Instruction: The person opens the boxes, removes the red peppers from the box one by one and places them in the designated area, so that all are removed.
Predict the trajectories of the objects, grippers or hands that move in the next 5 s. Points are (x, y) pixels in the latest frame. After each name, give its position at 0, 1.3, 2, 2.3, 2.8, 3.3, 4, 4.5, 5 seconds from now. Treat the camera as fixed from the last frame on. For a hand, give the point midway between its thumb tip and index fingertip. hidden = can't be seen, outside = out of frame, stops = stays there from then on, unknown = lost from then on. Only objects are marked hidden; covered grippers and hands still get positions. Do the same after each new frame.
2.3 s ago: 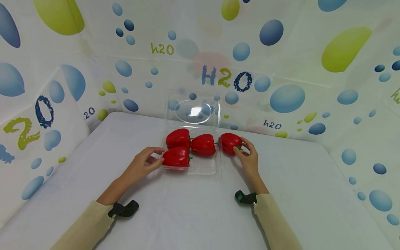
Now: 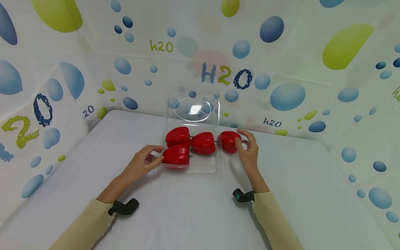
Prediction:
right hand: (233, 134) (218, 138) (207, 143) (204, 146) (201, 148) (198, 149) (191, 152) (187, 151) (182, 152)

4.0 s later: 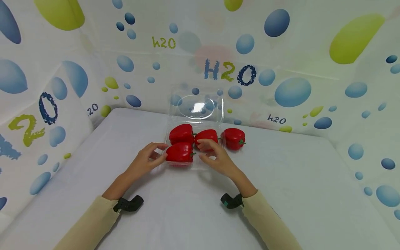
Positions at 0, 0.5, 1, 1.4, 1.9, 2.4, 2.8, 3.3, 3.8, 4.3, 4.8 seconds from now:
right hand: (194, 150) (190, 149) (185, 150) (182, 151) stops

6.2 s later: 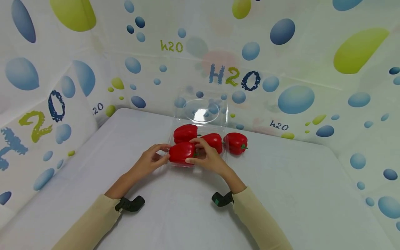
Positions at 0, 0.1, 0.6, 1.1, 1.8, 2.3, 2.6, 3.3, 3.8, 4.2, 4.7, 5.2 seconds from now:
red bell pepper: (182, 153) (182, 153) (183, 152) (185, 151) (186, 150) (186, 149) (188, 147) (191, 148) (196, 148) (200, 146) (208, 145) (215, 145)
right hand: (184, 151) (184, 151) (185, 151) (188, 148) (190, 147) (191, 147) (193, 145) (195, 145) (200, 145) (205, 144) (213, 144) (221, 143)

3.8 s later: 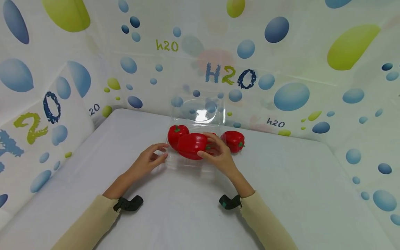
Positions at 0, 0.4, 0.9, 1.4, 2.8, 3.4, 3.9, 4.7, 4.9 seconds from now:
red bell pepper: (193, 147) (197, 145) (205, 144) (211, 143) (241, 140) (250, 139) (256, 139) (260, 142) (261, 143)
right hand: (197, 144) (202, 143) (209, 142) (218, 142) (246, 138) (255, 138) (260, 138) (265, 140) (265, 142)

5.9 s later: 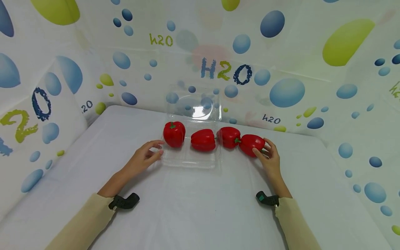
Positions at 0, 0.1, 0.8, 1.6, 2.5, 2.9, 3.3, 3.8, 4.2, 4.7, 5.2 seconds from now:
right hand: (255, 143) (255, 143) (256, 143) (259, 142) (263, 140) (264, 138) (263, 136) (258, 136) (252, 137) (244, 139) (236, 139)

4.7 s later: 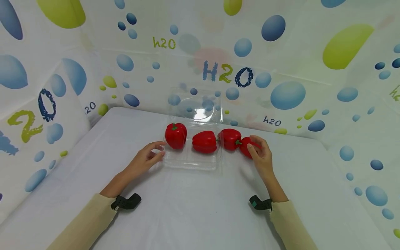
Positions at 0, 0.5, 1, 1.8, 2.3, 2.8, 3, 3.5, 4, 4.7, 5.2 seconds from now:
right hand: (245, 140) (237, 141) (228, 141) (218, 139) (212, 139) (208, 140) (205, 140) (204, 141) (203, 144) stops

